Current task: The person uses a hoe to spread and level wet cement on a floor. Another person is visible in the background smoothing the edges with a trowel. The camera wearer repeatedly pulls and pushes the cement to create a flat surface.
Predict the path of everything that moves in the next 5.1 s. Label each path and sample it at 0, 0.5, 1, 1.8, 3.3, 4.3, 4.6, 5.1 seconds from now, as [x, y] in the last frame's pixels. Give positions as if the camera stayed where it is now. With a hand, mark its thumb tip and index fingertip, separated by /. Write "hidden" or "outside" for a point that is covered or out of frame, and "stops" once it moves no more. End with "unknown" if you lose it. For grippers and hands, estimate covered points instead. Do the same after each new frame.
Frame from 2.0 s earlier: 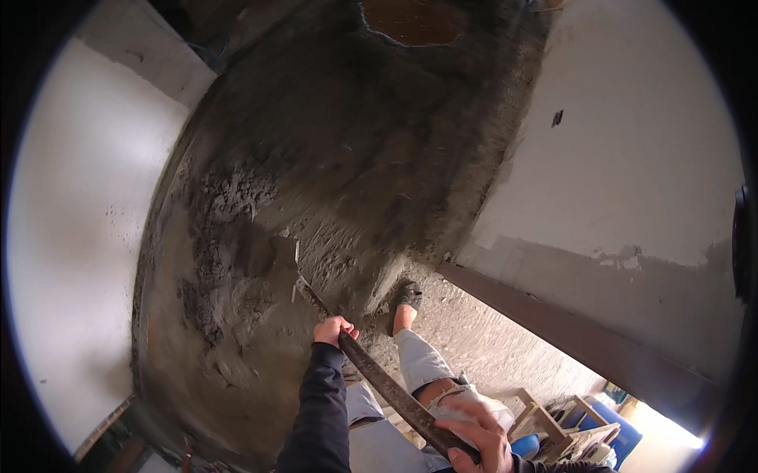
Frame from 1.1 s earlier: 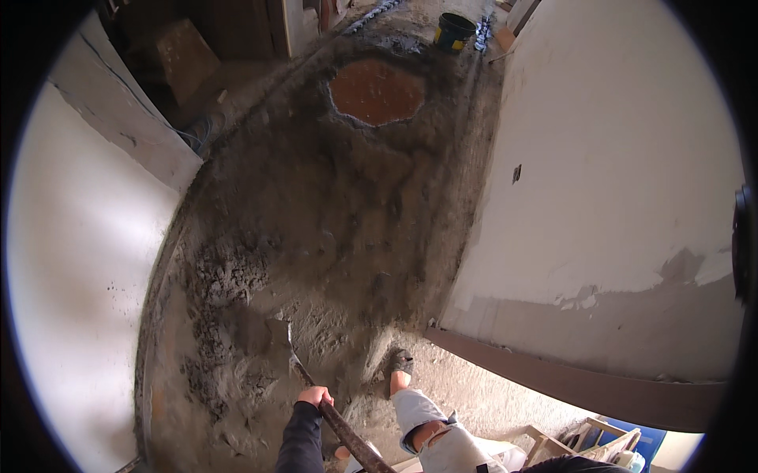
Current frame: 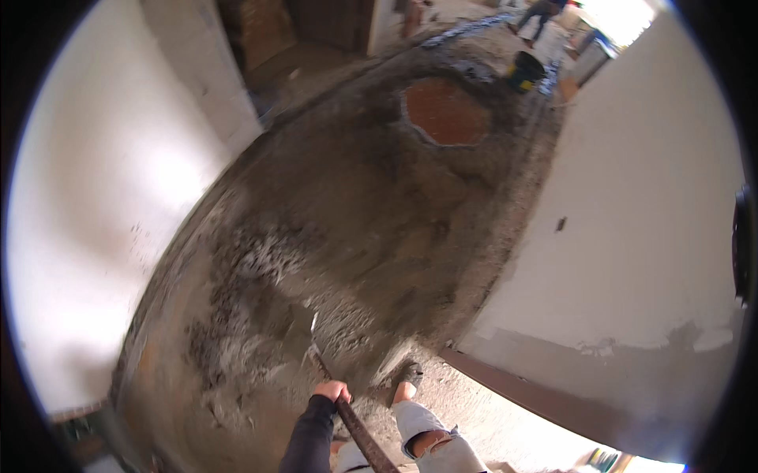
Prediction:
long wooden-handled shovel: [332, 388] [321, 387] [306, 390] [284, 391] [273, 388] [280, 376] [286, 377] [287, 380]
left hand: [341, 394]/[341, 397] [349, 389]/[348, 391] [355, 376]/[356, 379] [339, 354]/[340, 358] [321, 367]/[325, 372] [331, 373]/[332, 378] stops

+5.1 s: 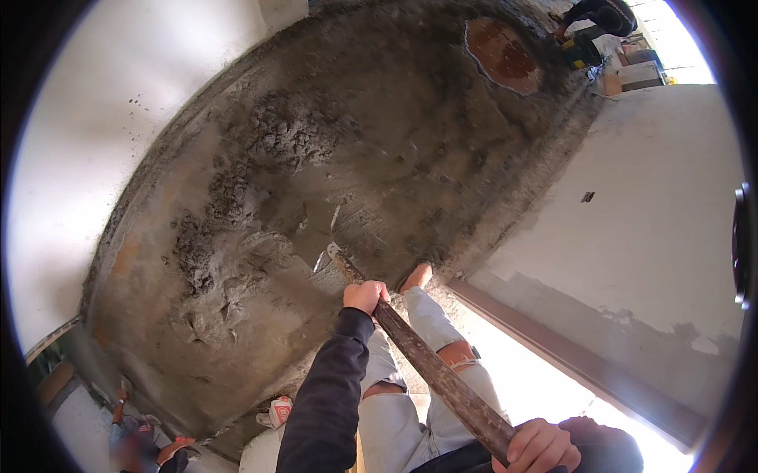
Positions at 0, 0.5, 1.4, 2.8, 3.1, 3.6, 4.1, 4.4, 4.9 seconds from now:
long wooden-handled shovel: [364, 291] [360, 290] [332, 312] outside [261, 460] [306, 418] [421, 263] [472, 199] [419, 210]
left hand: [382, 291]/[380, 293] [379, 289]/[378, 292] [362, 294]/[362, 297] [382, 437]/[362, 439] [377, 424]/[354, 425] [449, 384]/[434, 382] [527, 264]/[521, 245] [446, 242]/[428, 224] [397, 229]/[397, 220]
right hand: outside outside outside outside outside outside [616, 258]/[624, 269] [593, 184]/[600, 189] [567, 208]/[572, 199]

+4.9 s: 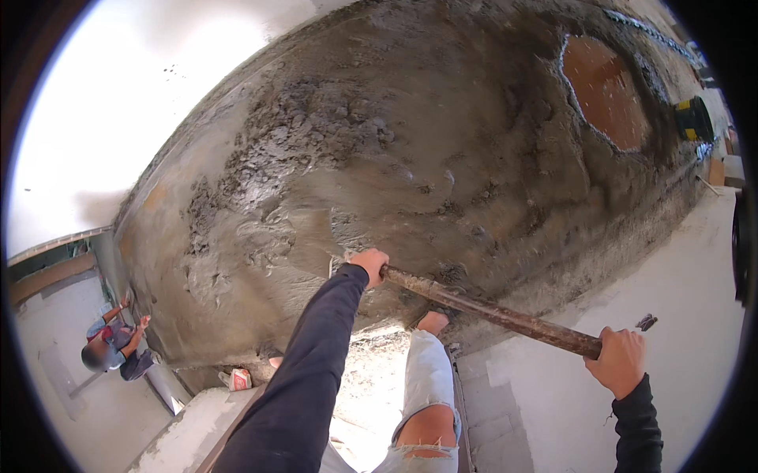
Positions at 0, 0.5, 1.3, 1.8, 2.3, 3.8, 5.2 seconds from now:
long wooden-handled shovel: [391, 274] [587, 267] [372, 174] [224, 274] [386, 227] [217, 333] [352, 320]
left hand: [380, 279]/[385, 267] [584, 272]/[589, 268] [359, 176]/[365, 167] [243, 261]/[240, 257] [395, 247]/[395, 243] [225, 334]/[227, 331] [351, 330]/[353, 327]

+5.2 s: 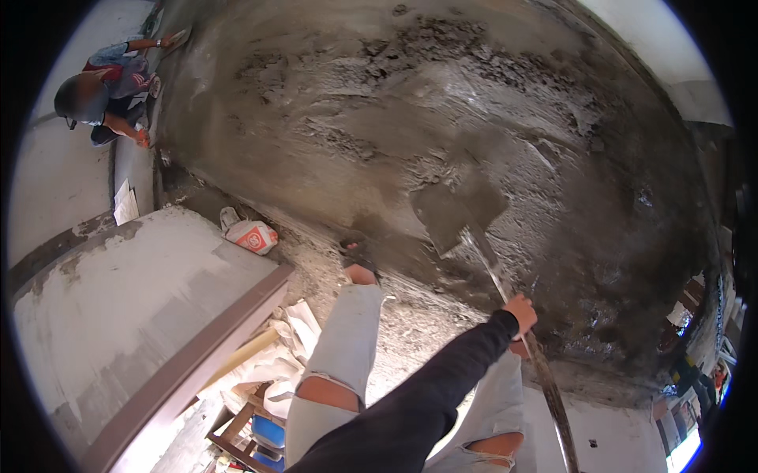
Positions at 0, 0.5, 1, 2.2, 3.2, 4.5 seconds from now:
long wooden-handled shovel: [516, 313] [339, 200] [224, 138] [351, 280] [478, 294] [277, 191]
left hand: [518, 327]/[522, 324] [339, 205]/[348, 203] [235, 144]/[237, 133] [377, 315]/[383, 317] [492, 283]/[492, 290] [282, 177]/[282, 184]
right hand: outside [432, 404]/[443, 403] [299, 366]/[310, 376] outside [591, 443]/[599, 437] [358, 365]/[370, 364]

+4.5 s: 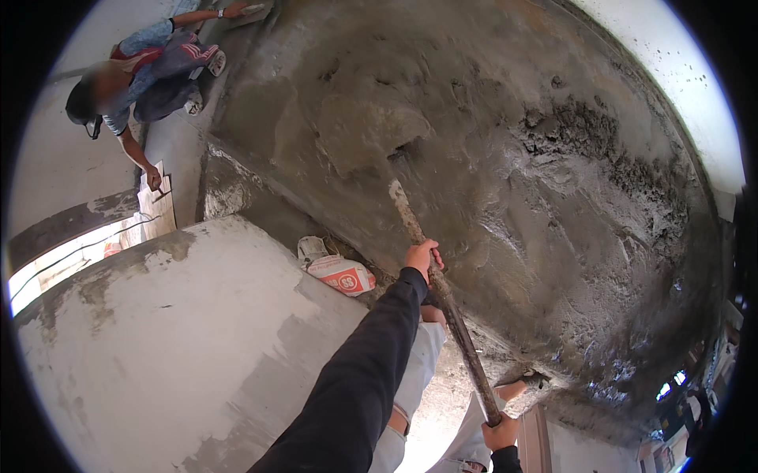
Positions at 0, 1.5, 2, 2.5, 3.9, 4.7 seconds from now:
long wooden-handled shovel: [425, 254] [573, 303] [620, 334] [622, 294] [607, 270] [592, 332]
left hand: [435, 240]/[434, 249] [555, 344]/[545, 335] [617, 359]/[613, 369] [592, 304]/[585, 286] [585, 283]/[572, 264] [563, 390]/[554, 372]
right hand: [486, 423]/[494, 421] outside outside outside [505, 461]/[504, 456] outside

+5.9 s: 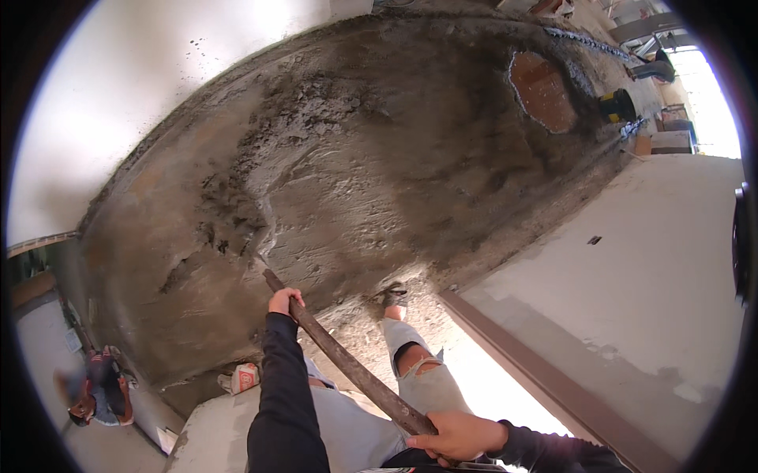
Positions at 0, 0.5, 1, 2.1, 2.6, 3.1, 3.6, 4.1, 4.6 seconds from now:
long wooden-handled shovel: [288, 300] [264, 258] [253, 186] [495, 80] [391, 83] [303, 103] [391, 89] [467, 92] [314, 142]
left hand: [294, 292]/[296, 294] [285, 259]/[288, 262] [276, 216]/[282, 216] [484, 57]/[487, 59] [384, 79]/[387, 80] [292, 116]/[294, 118] [385, 72]/[390, 75] [456, 76]/[459, 77] [310, 139]/[312, 141]
right hand: [406, 445]/[432, 453] [387, 377]/[433, 399] [402, 143]/[433, 167] [639, 80]/[634, 68] [541, 54]/[540, 46] [477, 76]/[476, 67] [553, 83]/[549, 77] [604, 63]/[603, 57] [469, 102]/[472, 99]

